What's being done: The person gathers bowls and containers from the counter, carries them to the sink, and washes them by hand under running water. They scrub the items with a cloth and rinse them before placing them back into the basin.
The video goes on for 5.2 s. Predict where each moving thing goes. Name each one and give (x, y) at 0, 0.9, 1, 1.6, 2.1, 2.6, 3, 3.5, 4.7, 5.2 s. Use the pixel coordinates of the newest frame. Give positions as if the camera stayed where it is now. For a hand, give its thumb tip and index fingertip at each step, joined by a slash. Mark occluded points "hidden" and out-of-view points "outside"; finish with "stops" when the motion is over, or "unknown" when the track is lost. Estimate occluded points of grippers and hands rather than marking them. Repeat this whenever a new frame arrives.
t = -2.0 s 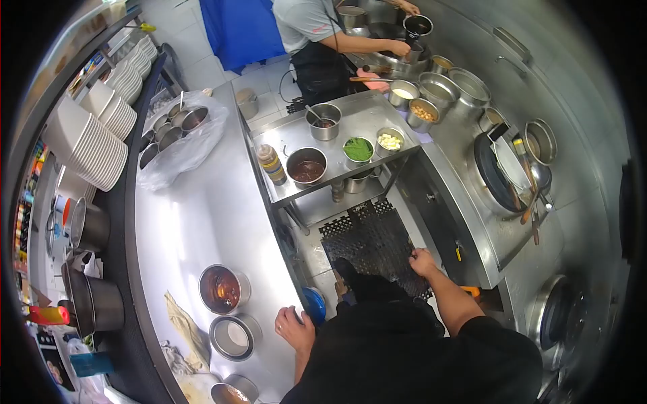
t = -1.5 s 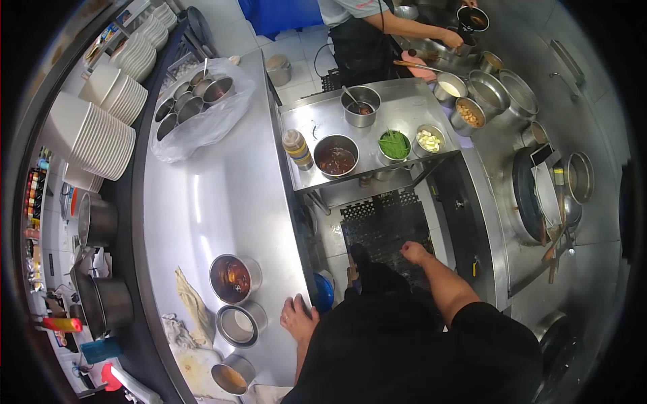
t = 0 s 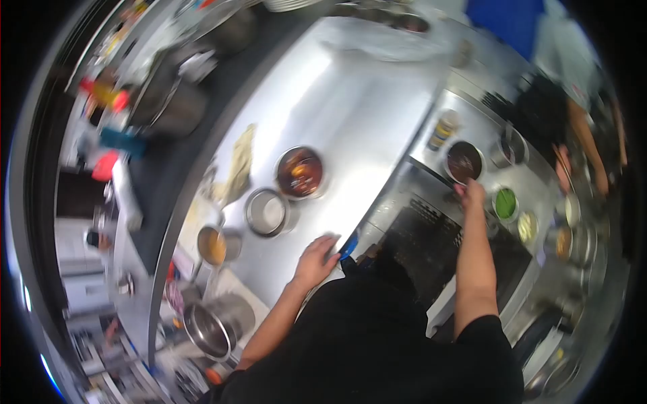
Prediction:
steel pot with dark brown sauce: (463, 163) (328, 241) (323, 241) (285, 249) (285, 249) (282, 249) (279, 249) (277, 264) (291, 329) (294, 335)
nested small steel bowls: (269, 213) (269, 214) (268, 215) (251, 234) (265, 248) (269, 250) (270, 250) (277, 263) (287, 327) (288, 333)
steel pot with dark red sauce: (300, 172) (300, 172) (300, 172) (300, 172) (300, 172) (300, 172) (329, 185) (337, 201) (361, 215) (374, 179)
steel pot with orange sauce: hidden hidden hidden (441, 72) (441, 72) (330, 131) (337, 132) (333, 150) (374, 171) (399, 125)
left hand: (338, 256)/(336, 239) (260, 226)/(258, 221) (253, 225)/(249, 221) (231, 248)/(232, 242) (248, 261)/(250, 258) (257, 263)/(257, 258) (257, 261)/(252, 252) (263, 281)/(257, 268) (282, 349)/(272, 335) (284, 354)/(273, 341)
right hand: (467, 177)/(465, 177) (346, 242)/(352, 241) (341, 241)/(350, 242) (333, 242)/(335, 243) (397, 166)/(399, 166) (324, 165)/(329, 156) (336, 162)/(339, 158) (340, 181)/(343, 178) (370, 201)/(374, 194) (388, 161)/(393, 158)

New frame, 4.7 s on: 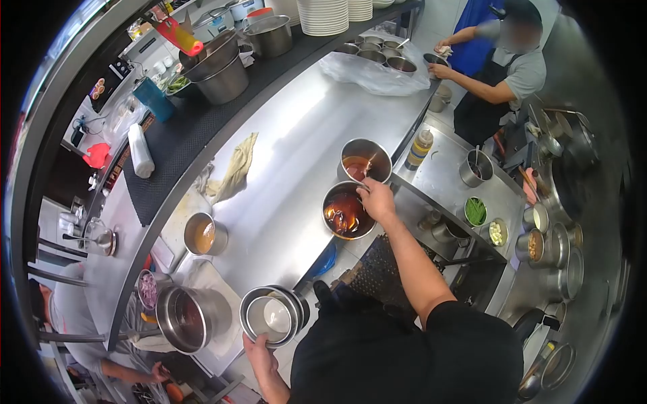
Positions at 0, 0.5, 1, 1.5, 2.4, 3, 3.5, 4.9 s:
steel pot with dark brown sauce: (277, 314) (279, 320) (272, 327) (255, 361) outside outside (162, 385) (90, 290)
nested small steel bowls: (271, 316) (272, 322) (267, 330) (255, 365) outside outside (158, 386) (86, 291)
steel pot with dark red sauce: (349, 210) (363, 175) (347, 198) (335, 262) outside (180, 385) (147, 348) hidden
steel pot with orange sauce: (365, 163) (386, 128) (362, 147) (308, 208) (201, 395) (148, 374) (124, 331) (83, 288)
left hand: (266, 335)/(254, 322) (268, 341)/(256, 328) (263, 348)/(251, 336) (251, 382)/(246, 377) outside outside (159, 395)/(158, 392) (86, 299)/(88, 299)
right hand: (360, 190)/(363, 186) (377, 154)/(381, 153) (359, 176)/(363, 173) (326, 231)/(326, 226) (214, 396)/(211, 397) (166, 375)/(165, 373) (138, 336)/(136, 333) (92, 284)/(94, 283)

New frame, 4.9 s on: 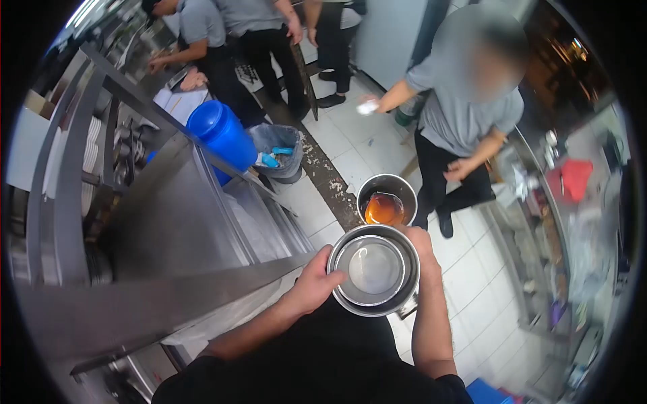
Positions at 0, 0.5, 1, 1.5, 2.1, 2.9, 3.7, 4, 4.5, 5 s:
steel pot with dark brown sauce: (373, 271) (347, 166) (305, 118) (269, 68) (274, 47) (269, 23) outside outside outside outside
nested small steel bowls: (372, 270) (347, 157) (304, 105) (265, 56) (271, 37) (266, 15) outside outside outside outside
steel pot with dark red sauce: hidden (394, 159) (360, 74) (305, 32) (294, 10) outside outside outside outside outside
steel pot with orange sauce: (386, 202) (363, 124) (342, 65) (295, 33) (282, 16) outside outside outside outside outside
left hand: (344, 273)/(346, 259) (332, 175)/(321, 165) (300, 122)/(289, 122) (260, 68)/(255, 69) (268, 45)/(261, 47) (262, 20)/(259, 22) outside outside outside outside
right hand: (394, 237)/(394, 235) (384, 149)/(380, 147) (357, 82)/(356, 81) (311, 43)/(309, 43) (297, 23)/(295, 23) (301, 3)/(300, 3) outside outside outside outside

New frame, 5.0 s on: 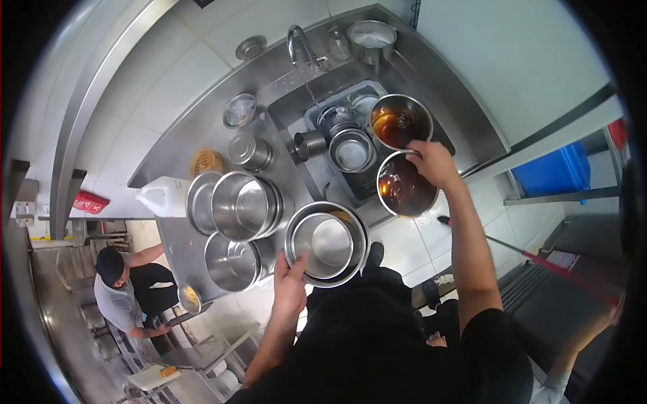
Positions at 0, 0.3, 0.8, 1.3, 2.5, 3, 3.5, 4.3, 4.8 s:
steel pot with dark brown sauce: (328, 243) (331, 206) (323, 133) (345, 124) (338, 104) (338, 104) (333, 97) (310, 133) (298, 123)
nested small steel bowls: (325, 244) (326, 205) (320, 132) (344, 123) (352, 160) (347, 149) (344, 143) stops
steel pot with dark red sauce: (407, 184) (390, 139) (399, 149) stops
steel pot with orange sauce: (400, 122) (376, 101) (363, 105) (375, 108) stops
left hand: (303, 254)/(301, 244) (303, 213)/(302, 206) (306, 140)/(305, 141) (329, 128)/(318, 128) (334, 159)/(332, 162) (340, 158)/(336, 168) (318, 109)/(311, 117) (299, 144)/(289, 149) (293, 138)/(284, 146)
right hand: (411, 156)/(410, 148) (389, 118)/(386, 114) (353, 79)/(357, 78) (357, 113)/(360, 109) (338, 82)/(336, 64) (338, 83)/(328, 65) (341, 112)/(342, 111) (276, 101)/(268, 95) (244, 100)/(245, 97)

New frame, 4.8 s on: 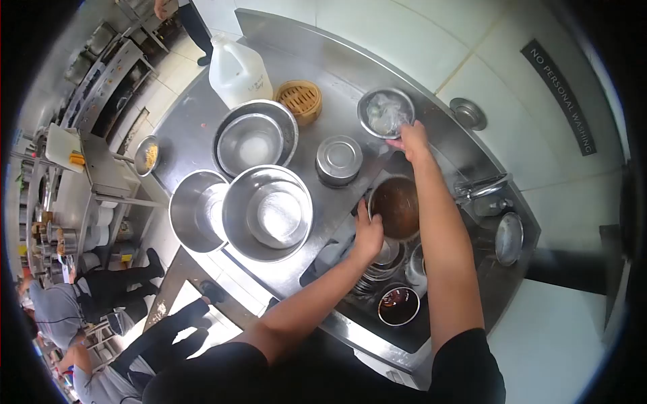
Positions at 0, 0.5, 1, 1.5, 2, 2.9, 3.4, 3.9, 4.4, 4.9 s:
steel pot with dark brown sauce: (395, 208) (383, 133) (383, 123) stops
small steel strainer bowl: (386, 113) (407, 129) (416, 149) (454, 204) (445, 220) (420, 223) (442, 216) (408, 181) (428, 201) (311, 274)
pale blue scrubbing cloth: (506, 238) (506, 238) (506, 238) (506, 234) (475, 215) (411, 217) (511, 241) stops
left hand: (377, 215)/(362, 200) (386, 151)/(363, 152) (396, 162)/(381, 156) (447, 197)/(450, 180) (450, 214)/(446, 208) (419, 212)/(413, 204) (446, 207)/(456, 200) (393, 181)/(394, 182) (370, 257)/(370, 250) (199, 236)/(199, 231)
right hand: (401, 125)/(404, 121) (423, 144)/(428, 135) (434, 166)/(436, 168) (510, 239)/(513, 236) (482, 226)/(491, 229) (416, 229)/(417, 225) (514, 251)/(525, 248) (428, 190)/(429, 192) (443, 206)/(445, 186) (335, 277)/(316, 263)

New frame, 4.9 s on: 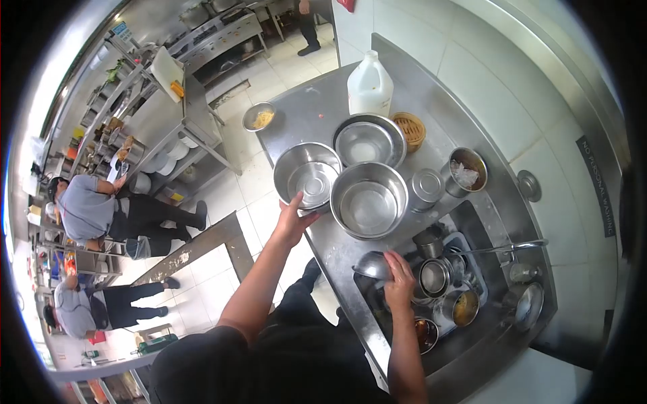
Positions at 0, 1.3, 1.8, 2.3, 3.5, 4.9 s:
small steel strainer bowl: (373, 267) (374, 190) (375, 175) stops
large steel pot: (307, 177) (329, 102) stops
stack of large steel pots: (369, 200) (318, 141) (293, 135) stops
steel mug with handle: (429, 243) (429, 243) (429, 243) (435, 243) (470, 270) (461, 260)
pale blue scrubbing cloth: (526, 308) (526, 308) (526, 308) (526, 298) (485, 282) (461, 274)
left hand: (301, 195)/(296, 194) (290, 130)/(292, 120) (260, 118)/(255, 108) (435, 254)/(435, 233) (481, 267)/(475, 275) (474, 246)/(471, 256)
right hand: (396, 273)/(389, 254) (373, 200)/(379, 180) (390, 231)/(409, 218) (523, 303)/(529, 300) (481, 279)/(491, 275) (446, 280)/(454, 270)

